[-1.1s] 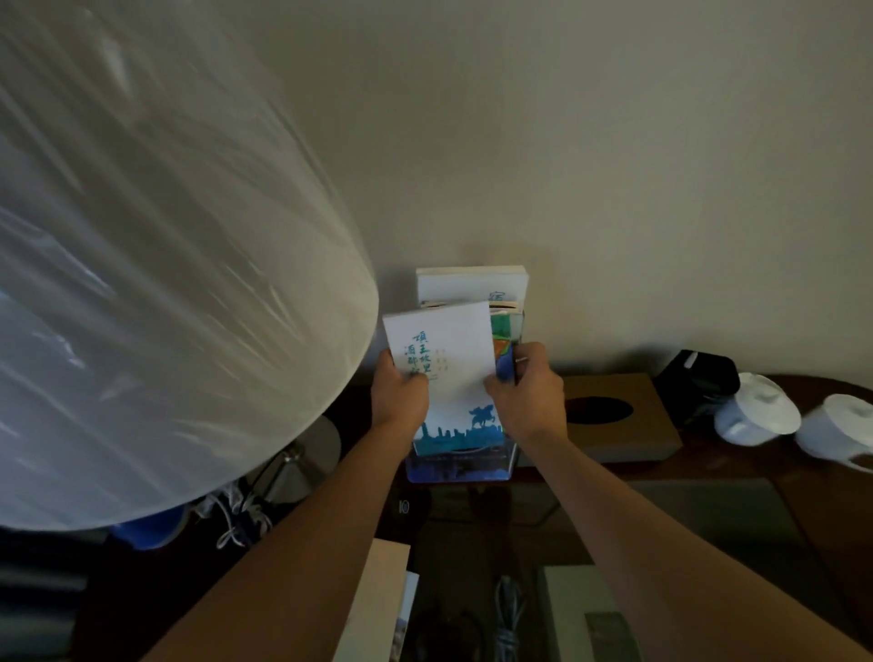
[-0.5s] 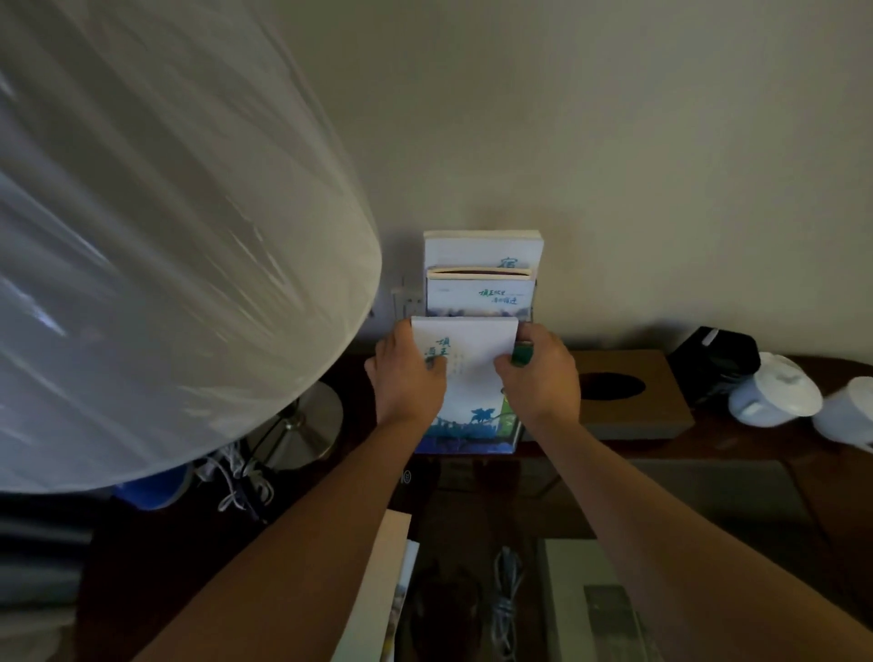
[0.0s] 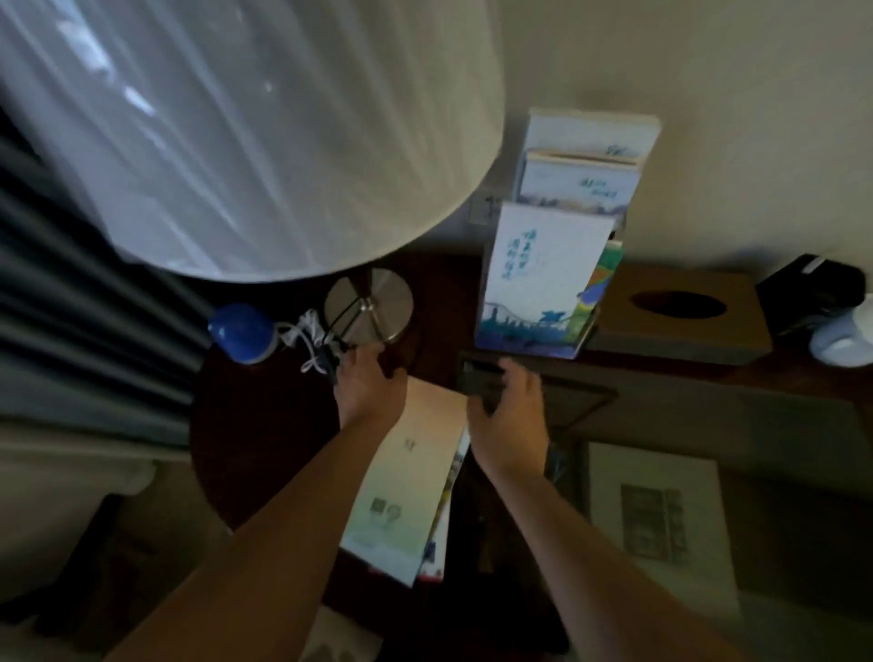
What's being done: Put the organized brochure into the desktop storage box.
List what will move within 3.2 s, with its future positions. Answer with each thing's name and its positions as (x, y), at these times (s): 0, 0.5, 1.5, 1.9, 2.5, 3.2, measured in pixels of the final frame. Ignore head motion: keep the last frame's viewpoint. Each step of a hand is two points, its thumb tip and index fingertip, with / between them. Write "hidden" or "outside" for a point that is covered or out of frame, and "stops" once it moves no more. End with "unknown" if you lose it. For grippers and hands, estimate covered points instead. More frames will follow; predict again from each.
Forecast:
stack of brochures with peach and green cover: (408, 478) (420, 479) (432, 408) (433, 413) (551, 277) (531, 291)
left hand: (398, 372)/(381, 351) (393, 470)/(365, 456) (398, 432)/(410, 393) (396, 436)/(399, 401) (497, 288)/(501, 260) (513, 285)/(499, 265)
right hand: (474, 394)/(503, 359) (438, 473)/(478, 435) (438, 431)/(443, 416) (441, 435)/(446, 398) (581, 302)/(576, 281) (584, 279)/(585, 279)

